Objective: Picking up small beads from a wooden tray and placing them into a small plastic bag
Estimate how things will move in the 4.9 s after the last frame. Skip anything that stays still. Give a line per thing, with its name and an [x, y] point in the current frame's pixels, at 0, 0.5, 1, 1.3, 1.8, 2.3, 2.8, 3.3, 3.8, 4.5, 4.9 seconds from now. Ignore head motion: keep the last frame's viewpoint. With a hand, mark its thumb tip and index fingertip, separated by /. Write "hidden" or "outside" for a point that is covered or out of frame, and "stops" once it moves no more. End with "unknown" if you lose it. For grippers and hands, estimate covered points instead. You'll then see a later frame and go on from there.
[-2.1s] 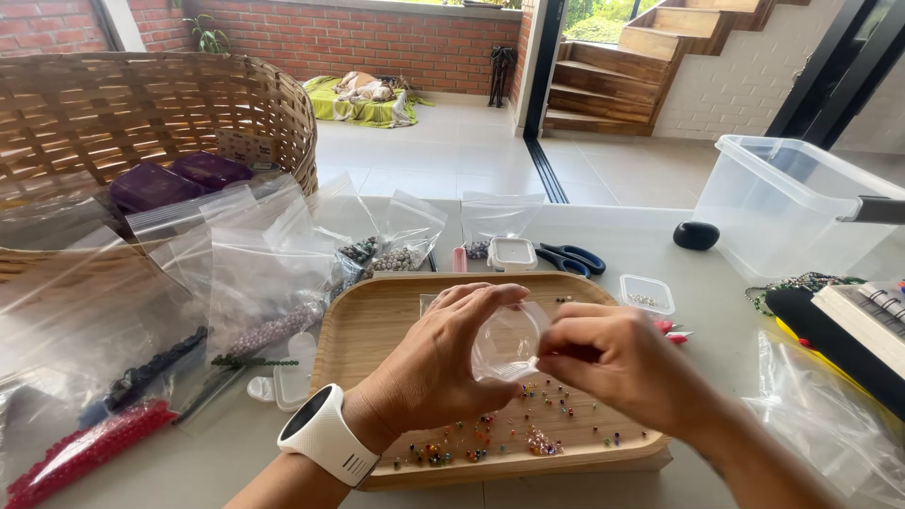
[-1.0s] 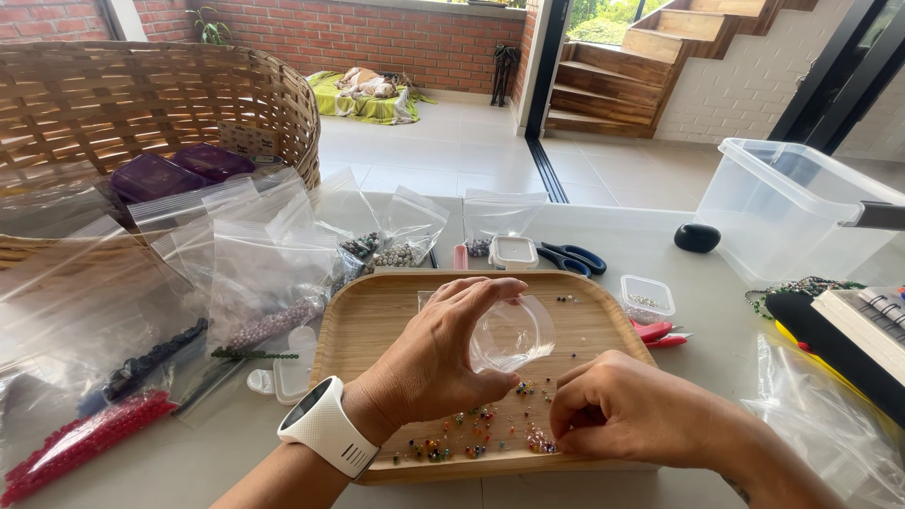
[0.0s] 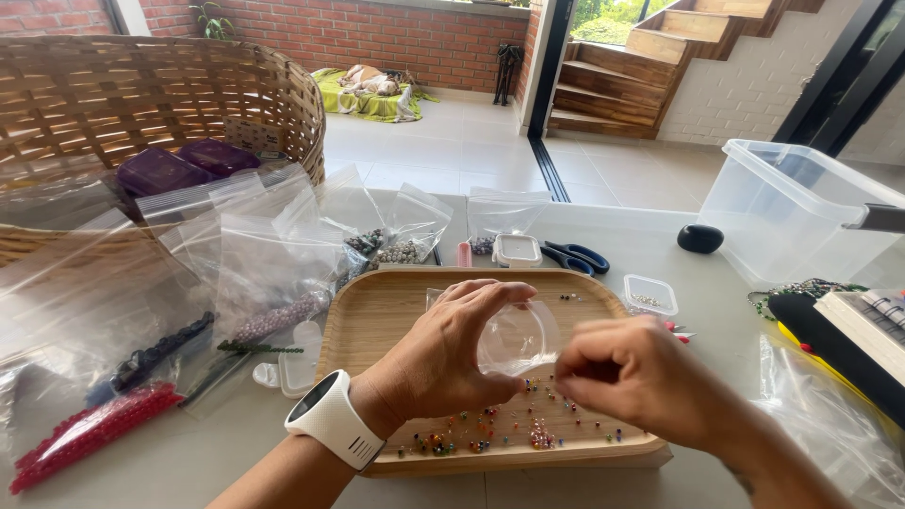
small clear plastic bag: [513, 338] [516, 335] [514, 337] [515, 334] [515, 335] [513, 340] [515, 337] [508, 330] [509, 331] [499, 309] [499, 305]
left hand: [510, 389]/[532, 295] [512, 384]/[533, 293] [509, 388]/[532, 295] [513, 384]/[531, 293] [514, 387]/[532, 295] [513, 391]/[534, 298] [512, 389]/[532, 296] [506, 376]/[520, 289] [520, 375]/[522, 291] [504, 352]/[506, 269] [501, 349]/[504, 266]
right hand: [555, 385]/[566, 394] [559, 435]/[571, 448] [568, 410]/[560, 415] [551, 430]/[547, 435] [525, 435]/[570, 436] [543, 379]/[559, 384] [570, 434]/[571, 446] [544, 418]/[543, 421] [535, 426]/[551, 427] [512, 402]/[517, 408] [507, 406]/[512, 419]

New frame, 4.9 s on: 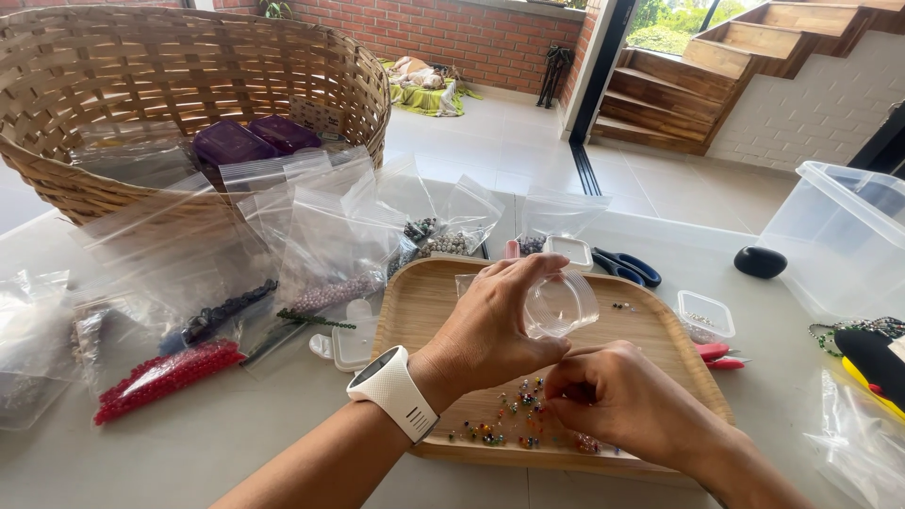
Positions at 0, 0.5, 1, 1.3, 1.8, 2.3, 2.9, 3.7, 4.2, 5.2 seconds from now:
small clear plastic bag: [559, 304] [551, 313] [555, 305] [552, 302] [553, 307] [554, 307] [553, 321] [557, 313] [551, 324] [554, 322]
left hand: [557, 347]/[567, 265] [559, 352]/[571, 275] [559, 345]/[566, 266] [556, 341]/[563, 266] [554, 347]/[566, 273] [554, 346]/[568, 273] [553, 362]/[573, 284] [554, 352]/[569, 279] [552, 366]/[577, 287] [560, 360]/[576, 286]
right hand: [554, 404]/[558, 418] [582, 313]/[587, 326] [599, 383]/[610, 386] [589, 384]/[592, 391] [599, 366]/[606, 375] [593, 387]/[601, 392] [575, 329]/[579, 335] [584, 432]/[588, 443] [581, 348]/[587, 353] [595, 386]/[589, 397]

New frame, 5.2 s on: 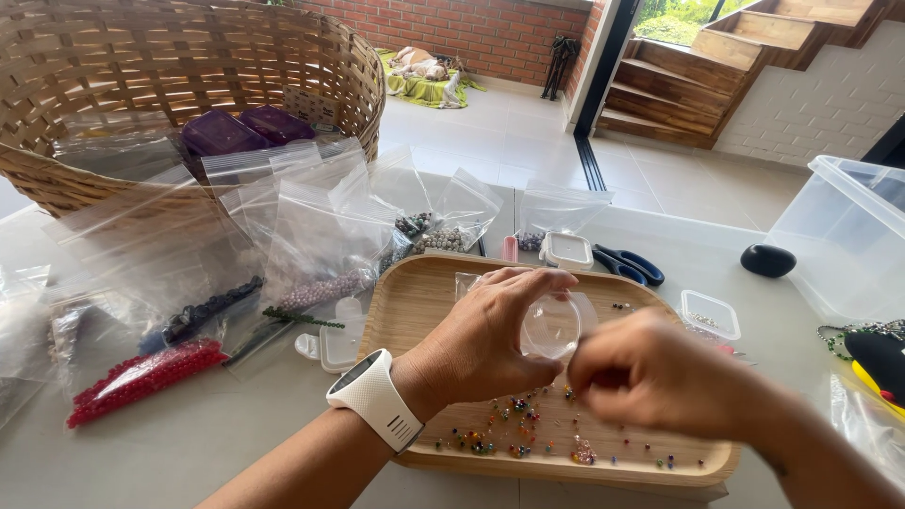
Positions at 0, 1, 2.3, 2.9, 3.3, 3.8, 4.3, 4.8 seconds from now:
left hand: [558, 365]/[576, 288] [551, 365]/[572, 288] [556, 388]/[584, 298] [556, 373]/[579, 289] [557, 372]/[581, 288] [560, 375]/[582, 290] stops
right hand: [595, 394]/[588, 406] [596, 435]/[600, 448] [621, 449]/[630, 459] [626, 387]/[636, 399] [620, 451]/[618, 465] [608, 455]/[601, 465] [623, 408]/[631, 424] [623, 448]/[626, 460]

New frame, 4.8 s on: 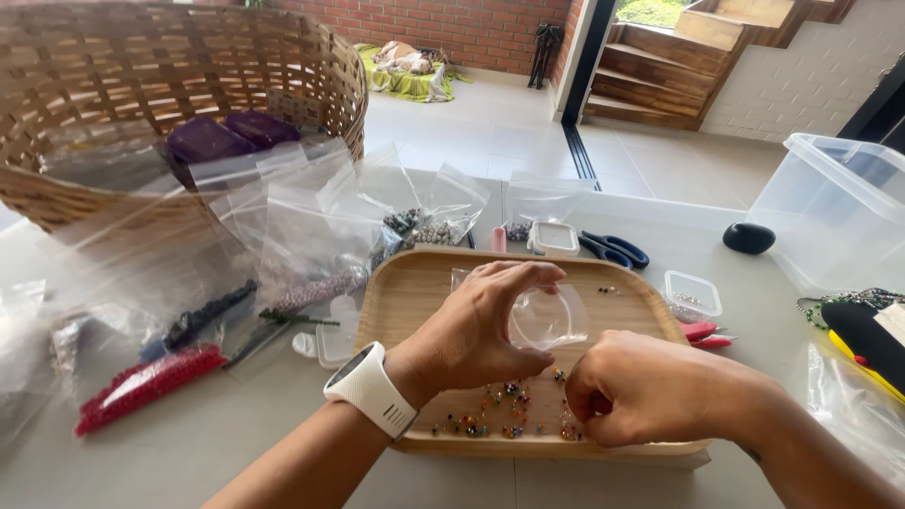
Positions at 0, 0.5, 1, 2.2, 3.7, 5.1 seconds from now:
right hand: [604, 423]/[608, 433] [573, 344]/[584, 355] [585, 434]/[577, 441] [591, 429]/[578, 440] [594, 398]/[593, 408] [567, 343]/[575, 352]

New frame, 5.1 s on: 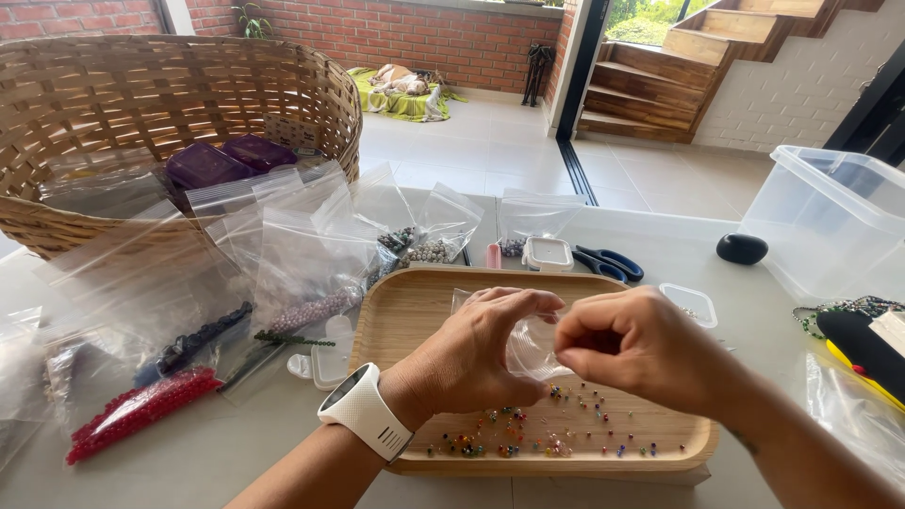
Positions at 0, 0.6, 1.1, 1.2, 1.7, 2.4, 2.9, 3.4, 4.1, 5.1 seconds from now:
left hand: [532, 394]/[563, 310] [537, 383]/[556, 299] [535, 395]/[564, 314] [533, 386]/[558, 301] [536, 379]/[552, 297] [539, 374]/[554, 296] [530, 390]/[561, 305] [544, 377]/[553, 293] [534, 390]/[561, 305] [536, 393]/[560, 300]
right hand: [563, 359]/[572, 368] [577, 436]/[581, 446] [556, 369]/[563, 372] [568, 381]/[570, 395] [567, 436]/[559, 451] [568, 432]/[577, 443] [579, 383]/[588, 390] [564, 437]/[565, 451] [567, 365]/[578, 375] [586, 383]/[590, 390]

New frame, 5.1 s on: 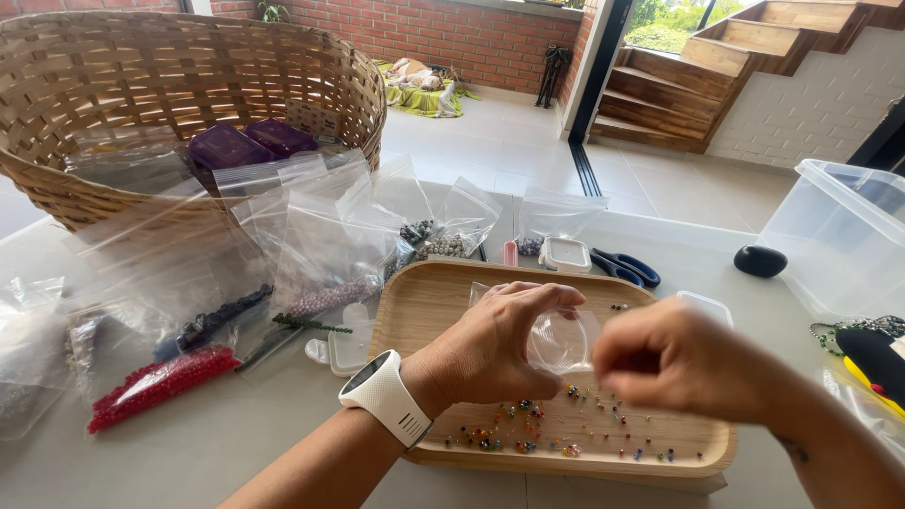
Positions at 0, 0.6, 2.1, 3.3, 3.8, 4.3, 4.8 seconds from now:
left hand: [555, 391]/[583, 300] [552, 379]/[579, 296] [569, 379]/[580, 296] [549, 380]/[579, 297] [552, 368]/[578, 290] stops
right hand: [607, 384]/[612, 391] [586, 445]/[590, 461] [569, 437]/[573, 456] [599, 410]/[601, 417] [587, 432]/[596, 446] [564, 448]/[579, 459] [584, 356]/[586, 360]

